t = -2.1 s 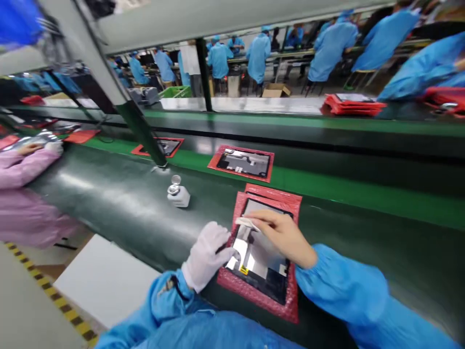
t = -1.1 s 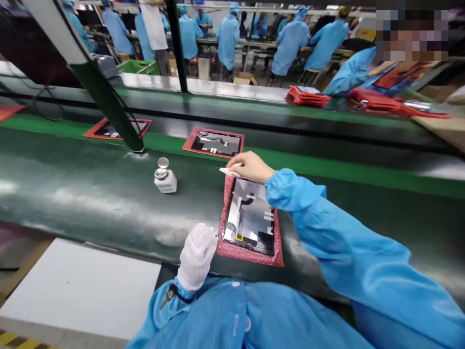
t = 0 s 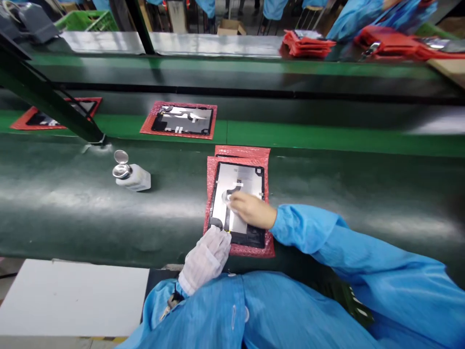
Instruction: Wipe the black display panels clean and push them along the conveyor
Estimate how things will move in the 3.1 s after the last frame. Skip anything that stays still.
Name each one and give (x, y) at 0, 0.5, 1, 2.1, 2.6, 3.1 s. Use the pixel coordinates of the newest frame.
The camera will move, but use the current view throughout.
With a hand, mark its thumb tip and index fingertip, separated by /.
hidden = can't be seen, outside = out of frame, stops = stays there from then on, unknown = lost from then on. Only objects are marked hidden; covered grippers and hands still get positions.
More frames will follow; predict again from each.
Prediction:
white wiping cloth: (228, 198) (253, 180) (257, 192) (234, 209) (244, 187) hidden
left hand: (222, 250)/(232, 236) (221, 248)/(231, 236) (217, 249)/(230, 236) (219, 251)/(233, 237) (219, 250)/(230, 237) (206, 240)/(222, 230)
right hand: (234, 204)/(231, 209) (253, 185)/(249, 191) (258, 193)/(257, 196) (245, 200)/(241, 203) (242, 199)/(237, 203) (236, 216)/(235, 223)

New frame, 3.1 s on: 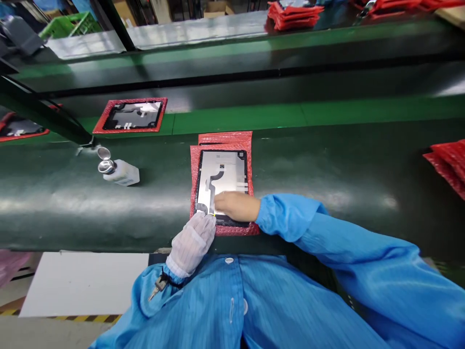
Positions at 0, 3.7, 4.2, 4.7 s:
white wiping cloth: hidden (255, 163) (253, 159) (255, 177)
black display panel with silver back: (222, 186) (210, 202) stops
left hand: (194, 225)/(210, 215) (195, 217)/(198, 236) unknown
right hand: (222, 201)/(222, 208) (256, 159)/(249, 162) (249, 157)/(249, 161) (248, 169)/(248, 172)

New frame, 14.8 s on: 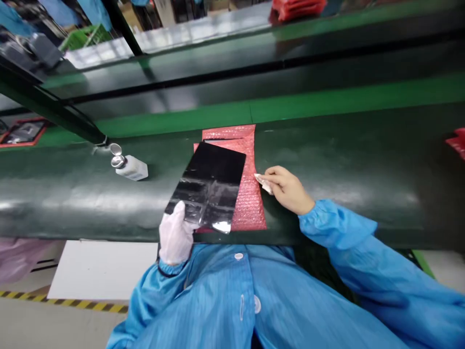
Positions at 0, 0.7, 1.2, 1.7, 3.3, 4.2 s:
white wiping cloth: (264, 182) (267, 188) (254, 185) (258, 182) (207, 188) (231, 152)
black display panel with silver back: (209, 186) (228, 184) (220, 183) (194, 101) (163, 99) (163, 99)
red bubble wrap sleeve: (232, 188) (232, 188) (218, 188) (200, 95) (164, 100) (164, 100)
left hand: (190, 208)/(187, 204) (220, 188)/(211, 185) (201, 168)/(200, 172) (198, 69)/(191, 80) unknown
right hand: (265, 178)/(254, 177) (267, 183)/(258, 185) (250, 179)/(242, 180) (254, 174)/(245, 174) (210, 180)/(208, 186) (233, 160)/(230, 165)

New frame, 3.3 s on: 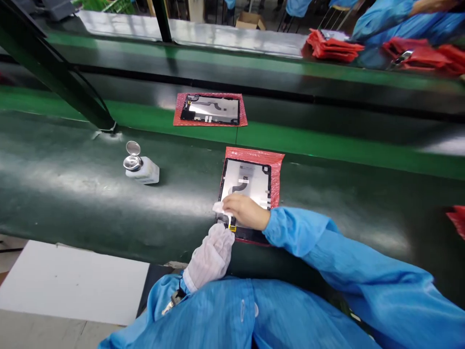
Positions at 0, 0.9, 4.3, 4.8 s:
white wiping cloth: (220, 207) (252, 174) (242, 167) (217, 189)
black display panel with silver back: hidden (244, 199) (235, 208) (238, 203)
right hand: (225, 199)/(221, 205) (252, 183)/(247, 187) (237, 175)/(232, 181) (222, 182)/(212, 183)

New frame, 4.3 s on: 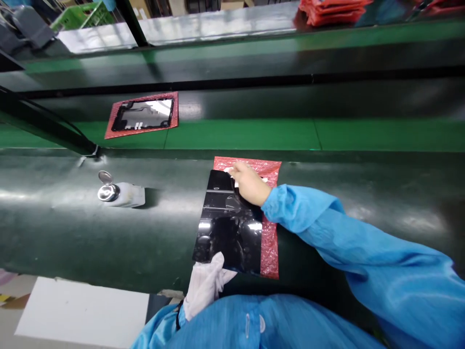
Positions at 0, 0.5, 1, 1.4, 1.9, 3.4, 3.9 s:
white wiping cloth: (234, 175) (209, 204) (215, 249) (201, 246) (238, 234) (269, 211) (270, 217)
black display panel with silver back: (230, 223) (232, 218) (235, 212) (232, 212) (230, 214) hidden hidden
right hand: (229, 185)/(225, 191) (213, 195)/(204, 196) (218, 267)/(207, 269) (215, 249)/(205, 251) (252, 243)/(233, 239) (270, 209)/(262, 212) (274, 213)/(260, 211)

